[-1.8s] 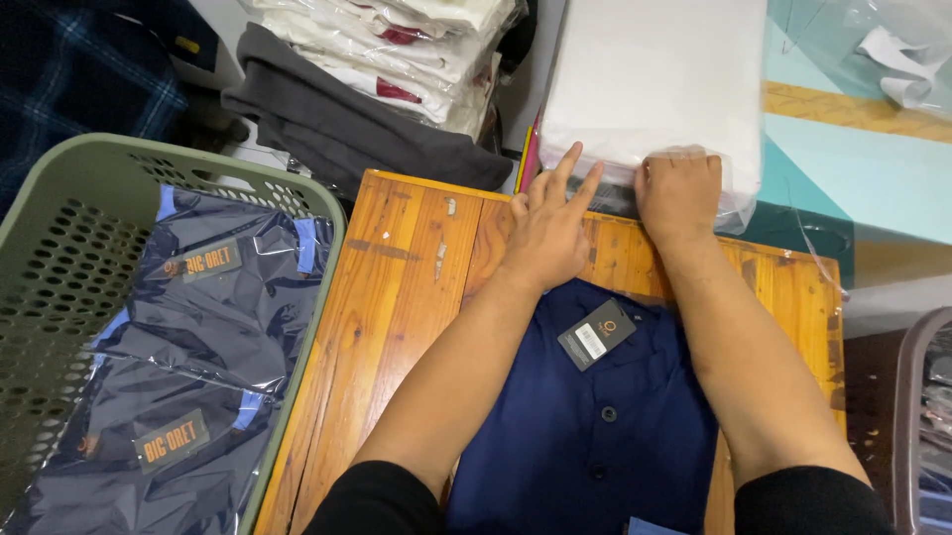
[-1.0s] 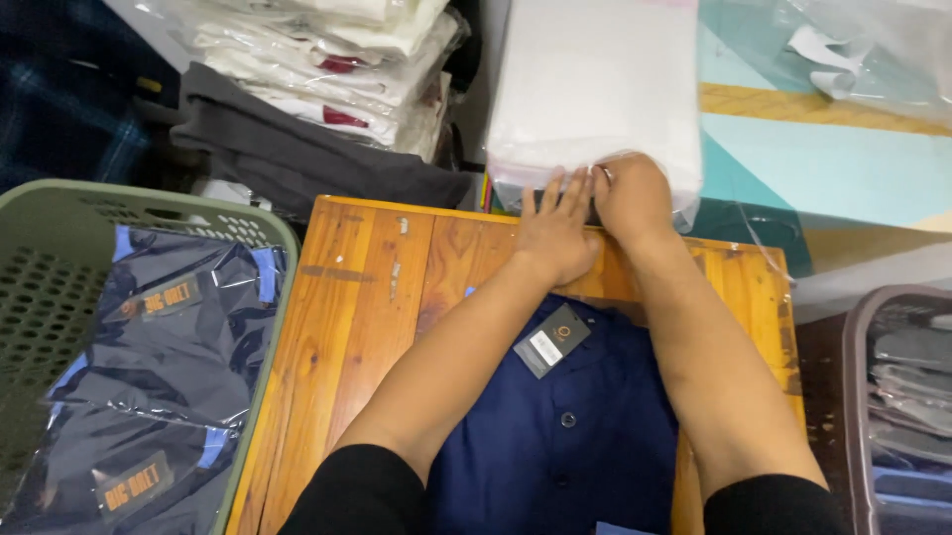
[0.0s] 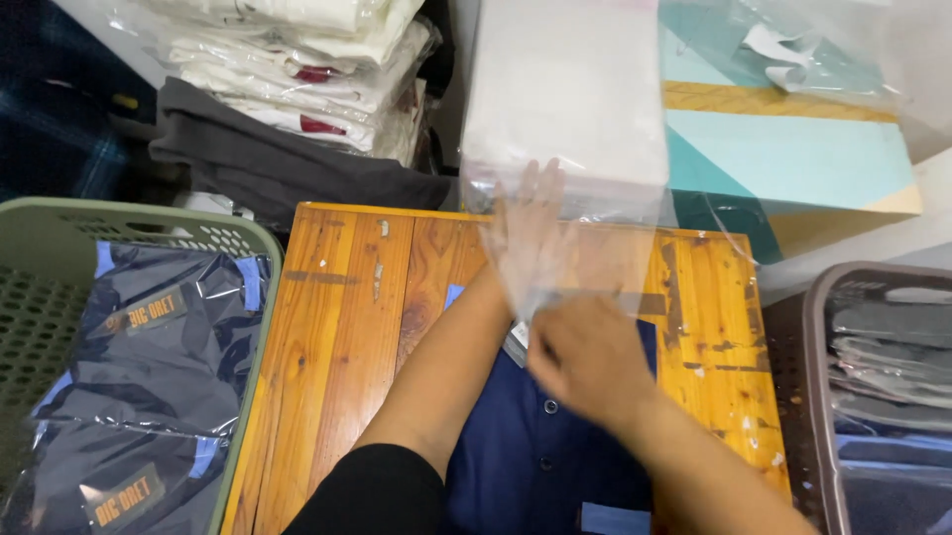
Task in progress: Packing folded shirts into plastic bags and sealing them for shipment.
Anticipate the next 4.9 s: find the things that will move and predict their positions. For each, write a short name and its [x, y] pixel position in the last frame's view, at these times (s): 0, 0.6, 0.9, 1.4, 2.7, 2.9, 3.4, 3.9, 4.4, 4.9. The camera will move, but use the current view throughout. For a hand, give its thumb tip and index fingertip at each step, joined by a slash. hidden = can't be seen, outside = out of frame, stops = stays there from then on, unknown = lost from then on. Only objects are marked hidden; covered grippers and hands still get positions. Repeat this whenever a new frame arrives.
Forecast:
folded navy and light blue shirt: [547, 438] [547, 438] [547, 438] [547, 438] [547, 438] [547, 438] [547, 438] [536, 445] [557, 422] [541, 428]
clear plastic bag: [565, 186] [532, 408] [522, 458] [524, 387] [628, 272] [581, 282] [563, 248] [556, 227] [560, 231] [537, 227]
left hand: [580, 222]/[565, 170] [540, 267]/[545, 241] [563, 367]/[570, 342] [478, 302]/[452, 259] [436, 298]/[441, 281] [440, 332]/[461, 324] [461, 313]/[469, 292] [460, 314]/[465, 299] [453, 325]/[451, 305] [448, 314]/[443, 294]
right hand: [533, 332]/[540, 331] outside [583, 372]/[647, 301] [612, 352]/[611, 336] [801, 328]/[787, 303] [701, 357]/[701, 331] [626, 349]/[694, 302] [616, 346]/[678, 300] [619, 302]/[684, 244] [577, 343]/[568, 341]

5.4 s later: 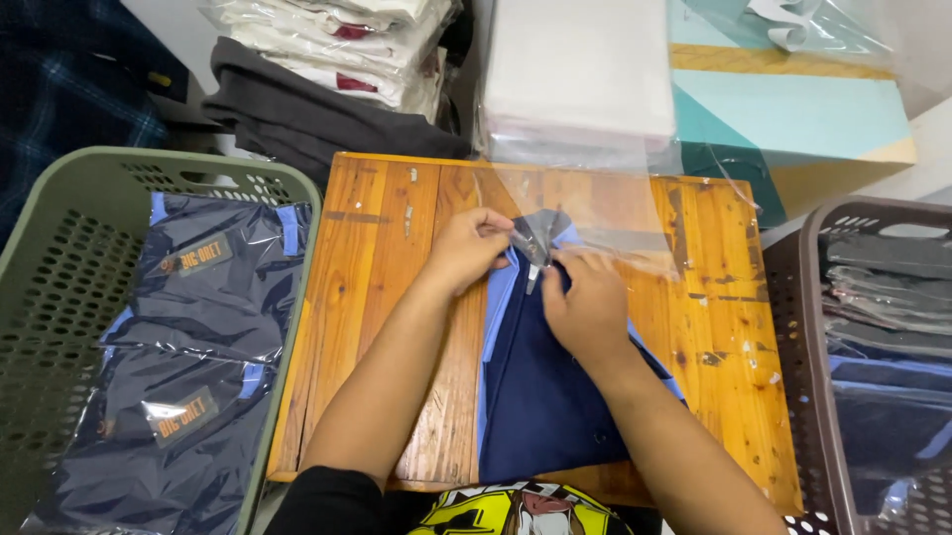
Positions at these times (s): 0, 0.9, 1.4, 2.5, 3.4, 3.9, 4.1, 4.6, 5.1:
folded navy and light blue shirt: [558, 364] [556, 355] [568, 379] [566, 399] [574, 332] [554, 322] [553, 318] [571, 313] [572, 313]
clear plastic bag: [577, 171] [578, 168] [568, 167] [562, 155] [568, 153] [558, 142] [560, 126] [567, 130] [565, 134]
left hand: [508, 242]/[512, 227] [492, 262]/[513, 234] [515, 260]/[519, 232] [487, 214]/[498, 210] [508, 229]/[524, 211] [501, 223]/[517, 205] [504, 225]/[514, 202] [490, 228]/[508, 219] [488, 223]/[503, 215]
right hand: [549, 266]/[550, 254] [567, 262]/[573, 254] [499, 290]/[527, 278] [526, 315]/[537, 314] [575, 241]/[590, 240] [555, 222]/[580, 212] [608, 219]/[622, 201] [642, 215]/[678, 194] [645, 223]/[653, 227]

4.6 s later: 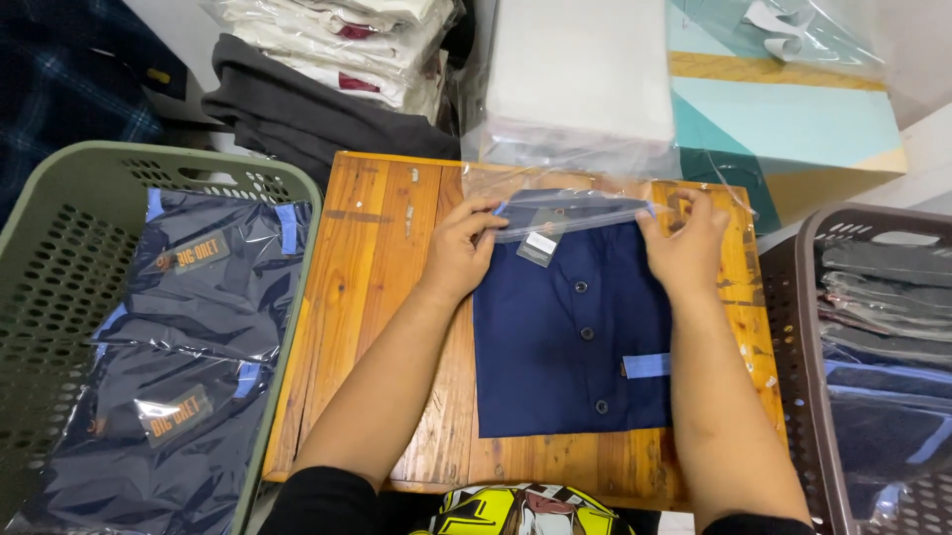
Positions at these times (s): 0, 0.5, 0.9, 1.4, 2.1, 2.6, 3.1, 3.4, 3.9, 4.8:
folded navy and light blue shirt: [573, 315] [575, 316] [577, 314] [575, 318] [568, 341] [568, 349] [569, 375] [571, 379] [560, 361] [554, 366]
clear plastic bag: [568, 134] [566, 138] [561, 147] [562, 153] [582, 190] [579, 212] [573, 275] [573, 312] [567, 313] [555, 322]
left hand: [492, 229]/[509, 221] [489, 224]/[505, 217] [514, 249]/[512, 209] [498, 230]/[464, 205] [524, 263]/[516, 225] [516, 263]/[508, 239] [502, 345]/[499, 310] [496, 395]/[497, 358] [484, 379]/[483, 349] [484, 332]/[480, 312]
right hand: [641, 219]/[677, 198] [644, 227]/[652, 230] [650, 226]/[671, 219] [638, 206]/[657, 192] [649, 268]/[654, 251] [640, 265]/[653, 249] [647, 340]/[651, 313] [653, 392]/[667, 353] [637, 392]/[663, 352] [648, 356]/[645, 345]

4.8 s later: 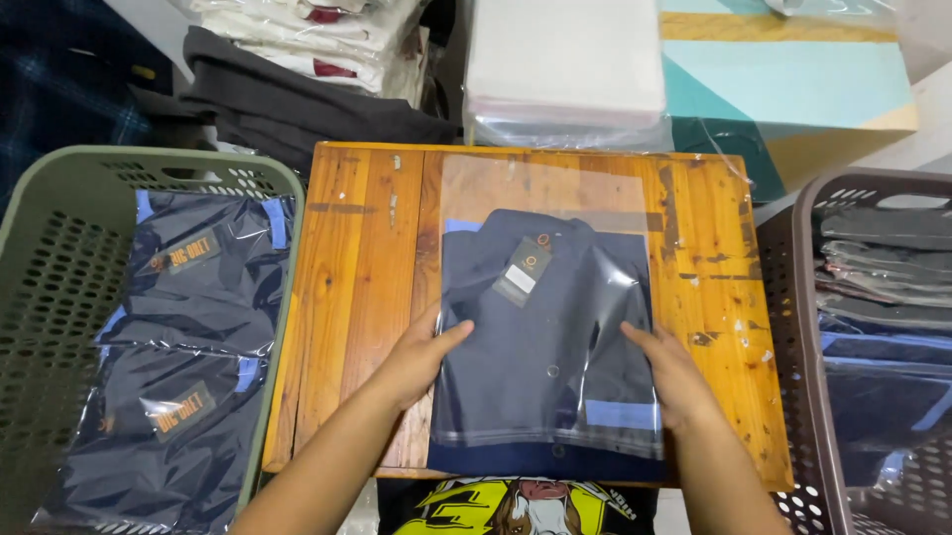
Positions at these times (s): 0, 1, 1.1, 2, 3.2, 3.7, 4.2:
folded navy and light blue shirt: [547, 349] [549, 363] [549, 363] [549, 299] [551, 307] [552, 287] [551, 281]
clear plastic bag: [547, 305] [549, 356] [549, 357] [549, 295] [551, 307] [552, 287] [551, 277]
left hand: [473, 319]/[471, 298] [469, 406]/[463, 358] [467, 416]/[455, 368] [469, 405]/[464, 343] [496, 415]/[501, 408] [489, 412]/[458, 377] [525, 356]/[517, 343]
right hand: [644, 335]/[643, 323] [627, 428]/[624, 403] [624, 441]/[624, 422] [622, 372]/[671, 319] [543, 475]/[533, 447] [543, 391]/[533, 341] [558, 364]/[550, 322]

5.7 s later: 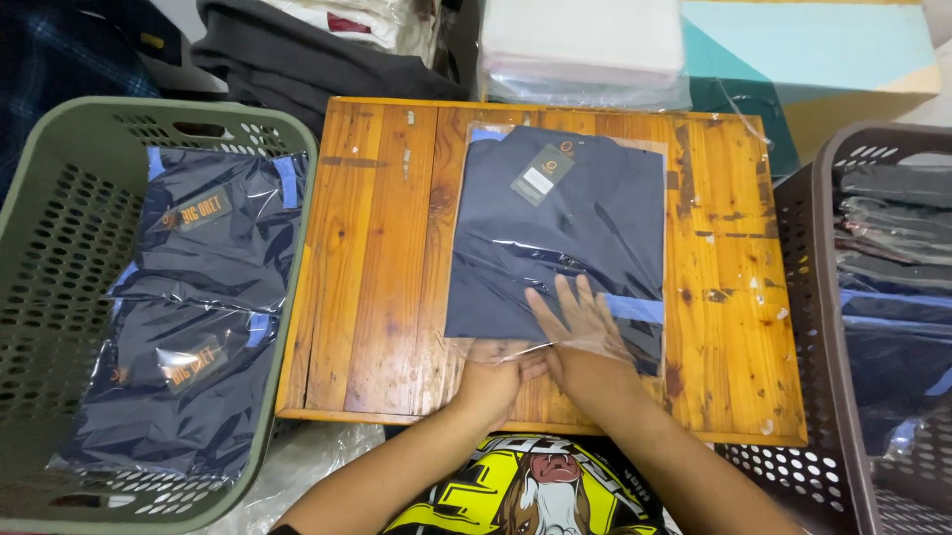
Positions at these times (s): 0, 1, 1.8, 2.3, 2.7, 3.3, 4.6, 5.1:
folded navy and light blue shirt: [558, 245] [545, 241] [579, 226] [526, 289] [529, 285] [522, 301] [533, 290] [531, 291]
clear plastic bag: [558, 245] [545, 241] [582, 226] [530, 289] [529, 287] [526, 302] [536, 290] [535, 292]
left hand: [540, 342]/[545, 335] [528, 352]/[538, 347] [398, 239]/[376, 205] [420, 267]/[409, 237] [521, 263]/[514, 224] [625, 173]/[625, 172] [641, 157]/[654, 154] [643, 160]/[654, 156]
right hand: [545, 353]/[531, 293] [546, 358]/[539, 293] [695, 278]/[697, 236] [641, 268]/[644, 263] [657, 234]/[669, 220] [649, 168]/[648, 161] [648, 168]/[649, 165] [646, 170]/[655, 169]

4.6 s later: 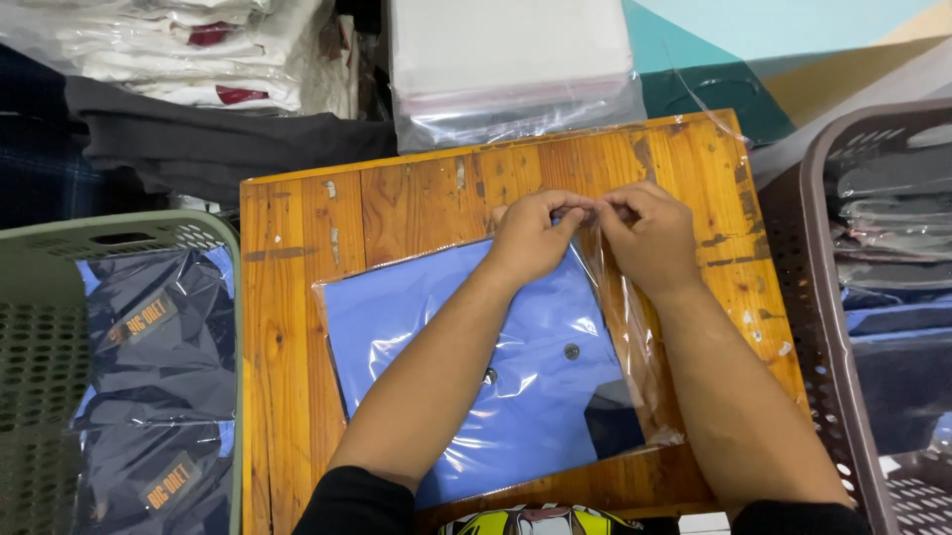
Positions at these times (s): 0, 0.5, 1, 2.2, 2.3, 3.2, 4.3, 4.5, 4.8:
thin adhesive backing strip: [631, 320] [631, 326] [631, 324] [633, 324] [632, 324] [631, 326] [791, 96] [772, 121] [787, 138]
left hand: [581, 209]/[597, 200] [585, 209]/[598, 200] [584, 211]/[596, 205] [584, 210]/[595, 203] [581, 209]/[592, 203] [584, 228]/[598, 218] [586, 218]/[592, 199] [587, 212]/[587, 201] [565, 218]/[557, 222]
right hand: [599, 203]/[599, 201] [596, 209]/[605, 208] [604, 211]/[606, 210] [597, 219]/[605, 219] [596, 218]/[605, 219] [604, 210]/[610, 218] [907, 132]/[906, 137] [759, 141]/[764, 151] [721, 212]/[759, 135]

